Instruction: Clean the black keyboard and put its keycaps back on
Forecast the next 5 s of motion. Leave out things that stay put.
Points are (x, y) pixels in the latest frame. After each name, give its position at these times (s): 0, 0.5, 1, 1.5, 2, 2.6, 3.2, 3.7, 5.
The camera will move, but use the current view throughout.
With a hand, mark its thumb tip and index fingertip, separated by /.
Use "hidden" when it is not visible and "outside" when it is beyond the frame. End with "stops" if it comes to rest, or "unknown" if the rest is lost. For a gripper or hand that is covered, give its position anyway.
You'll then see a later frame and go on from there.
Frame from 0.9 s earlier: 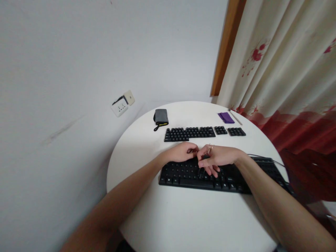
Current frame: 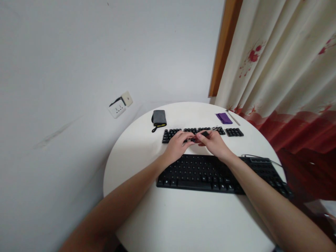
wire keycap puller with black handle: (205, 134) (205, 133) (209, 132) (215, 128) (214, 128) (212, 129) (210, 129) (211, 158) (211, 152)
left hand: (194, 142)/(195, 137) (195, 143)/(198, 139) (193, 140)/(192, 137) (193, 144)/(192, 141) (191, 144)/(190, 137) (189, 142)/(188, 136) (190, 139)/(189, 137) (190, 138)/(193, 137) (190, 136)/(194, 137)
right hand: (196, 134)/(194, 138) (196, 134)/(197, 140) (201, 131)/(201, 137) (206, 126)/(205, 131) (206, 127)/(205, 131) (204, 128)/(203, 133) (203, 128)/(200, 136) (204, 159)/(206, 161) (207, 146)/(208, 156)

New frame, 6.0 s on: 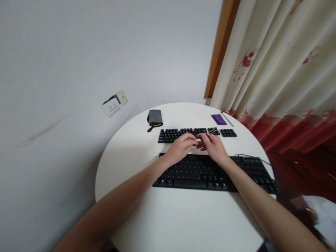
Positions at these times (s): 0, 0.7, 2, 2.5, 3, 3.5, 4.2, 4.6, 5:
wire keycap puller with black handle: (207, 135) (213, 132) (218, 132) (217, 131) (216, 132) (216, 132) (216, 132) (216, 131) (209, 148)
black keycap: (196, 143) (185, 136) (189, 140) stops
left hand: (197, 146)/(199, 146) (189, 136)/(190, 134) (191, 142)/(194, 135) (190, 142)/(193, 132) (191, 142)/(194, 136) (191, 142)/(191, 141) (189, 142)/(193, 137) (189, 142)/(193, 136) (191, 139)/(194, 135)
right hand: (201, 134)/(196, 137) (210, 127)/(204, 134) (216, 125)/(209, 133) (215, 126)/(208, 134) (214, 126)/(208, 134) (214, 126)/(208, 135) (213, 127)/(207, 135) (212, 127)/(207, 135) (203, 150)/(200, 154)

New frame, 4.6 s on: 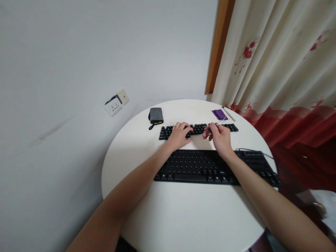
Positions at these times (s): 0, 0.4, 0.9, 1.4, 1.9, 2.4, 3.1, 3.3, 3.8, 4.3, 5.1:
wire keycap puller with black handle: (214, 126) (207, 143) (213, 159) (204, 153) (210, 131) (209, 130) (210, 130) (209, 131) (211, 132) (215, 128) (214, 128)
black keycap: hidden hidden hidden (205, 169) (197, 133) (195, 133) (198, 135) (198, 137) (199, 140) (191, 135) (190, 137)
left hand: (189, 138)/(193, 131) (191, 134)/(194, 131) (190, 134)/(194, 132) (190, 134)/(195, 133) (199, 139)/(197, 131) (197, 137)/(197, 130) (197, 136)/(199, 134) (198, 138)/(199, 136) (201, 144)/(200, 140) (196, 139)/(195, 136) (192, 138)/(194, 136)
right hand: (210, 122)/(206, 130) (201, 145)/(199, 149) (205, 171)/(203, 173) (197, 155)/(203, 162) (203, 131)/(202, 132) (202, 129)/(201, 133) (203, 129)/(201, 134) (202, 130)/(200, 134) (203, 129)/(202, 138) (210, 124)/(206, 132) (208, 124)/(205, 132)

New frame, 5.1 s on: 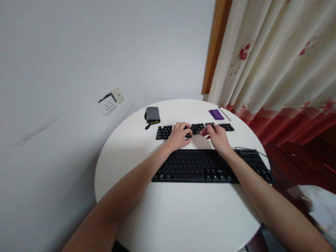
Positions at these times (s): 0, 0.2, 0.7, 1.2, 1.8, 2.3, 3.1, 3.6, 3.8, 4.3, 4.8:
wire keycap puller with black handle: (212, 127) (212, 128) (212, 128) (211, 128) (210, 140) (214, 160) (209, 135) (209, 131) stops
black keycap: hidden hidden hidden hidden hidden hidden (198, 146) (196, 135) stops
left hand: (190, 138)/(191, 136) (189, 137)/(191, 136) (190, 138)/(191, 135) (190, 137)/(190, 133) (189, 134)/(191, 133) (189, 135)/(191, 135) (190, 132)/(194, 131) (197, 139)/(200, 132) (197, 139)/(199, 133) stops
right hand: (206, 123)/(203, 131) (206, 123)/(203, 132) (205, 124)/(202, 133) (204, 125)/(202, 133) (204, 141)/(205, 149) (210, 168)/(212, 174) (202, 136)/(204, 143) (202, 131)/(200, 134) (201, 129)/(200, 135) stops

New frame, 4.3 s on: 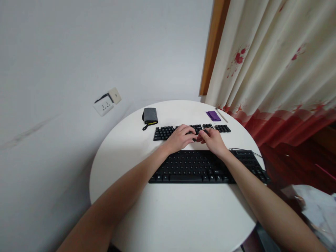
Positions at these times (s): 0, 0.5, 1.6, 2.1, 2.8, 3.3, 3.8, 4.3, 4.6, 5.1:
wire keycap puller with black handle: (206, 132) (208, 132) (223, 123) (222, 124) (220, 124) (220, 124) (219, 124) (225, 131) (221, 160) (217, 157)
left hand: (194, 140)/(197, 139) (194, 139)/(196, 136) (193, 139)/(193, 136) (192, 137)/(195, 129) (193, 139)/(194, 137) (192, 139)/(194, 137) (191, 137)/(195, 132) (193, 135)/(196, 129) (193, 135)/(197, 131) (193, 135)/(197, 133)
right hand: (198, 130)/(199, 136) (199, 130)/(200, 136) (217, 118)/(212, 125) (215, 119)/(211, 126) (213, 120)/(210, 126) (213, 120)/(209, 127) (212, 120)/(209, 127) (217, 131)/(215, 135) (214, 160)/(215, 164) (211, 158)/(215, 166)

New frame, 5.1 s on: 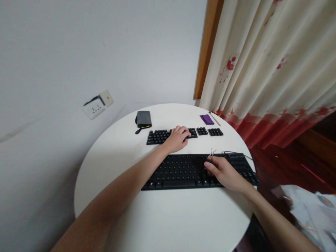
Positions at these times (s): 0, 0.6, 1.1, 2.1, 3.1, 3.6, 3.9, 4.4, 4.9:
wire keycap puller with black handle: (210, 162) (204, 126) (201, 132) (210, 128) stops
black keycap: hidden hidden (192, 138) (190, 144) (188, 140) stops
left hand: (187, 139)/(191, 137) (194, 139)/(193, 132) (193, 140)/(194, 138) (191, 149)/(191, 143) (191, 143)/(191, 141) stops
right hand: (204, 162)/(208, 170) (198, 126)/(200, 133) (197, 130)/(196, 134) (205, 127)/(203, 132) stops

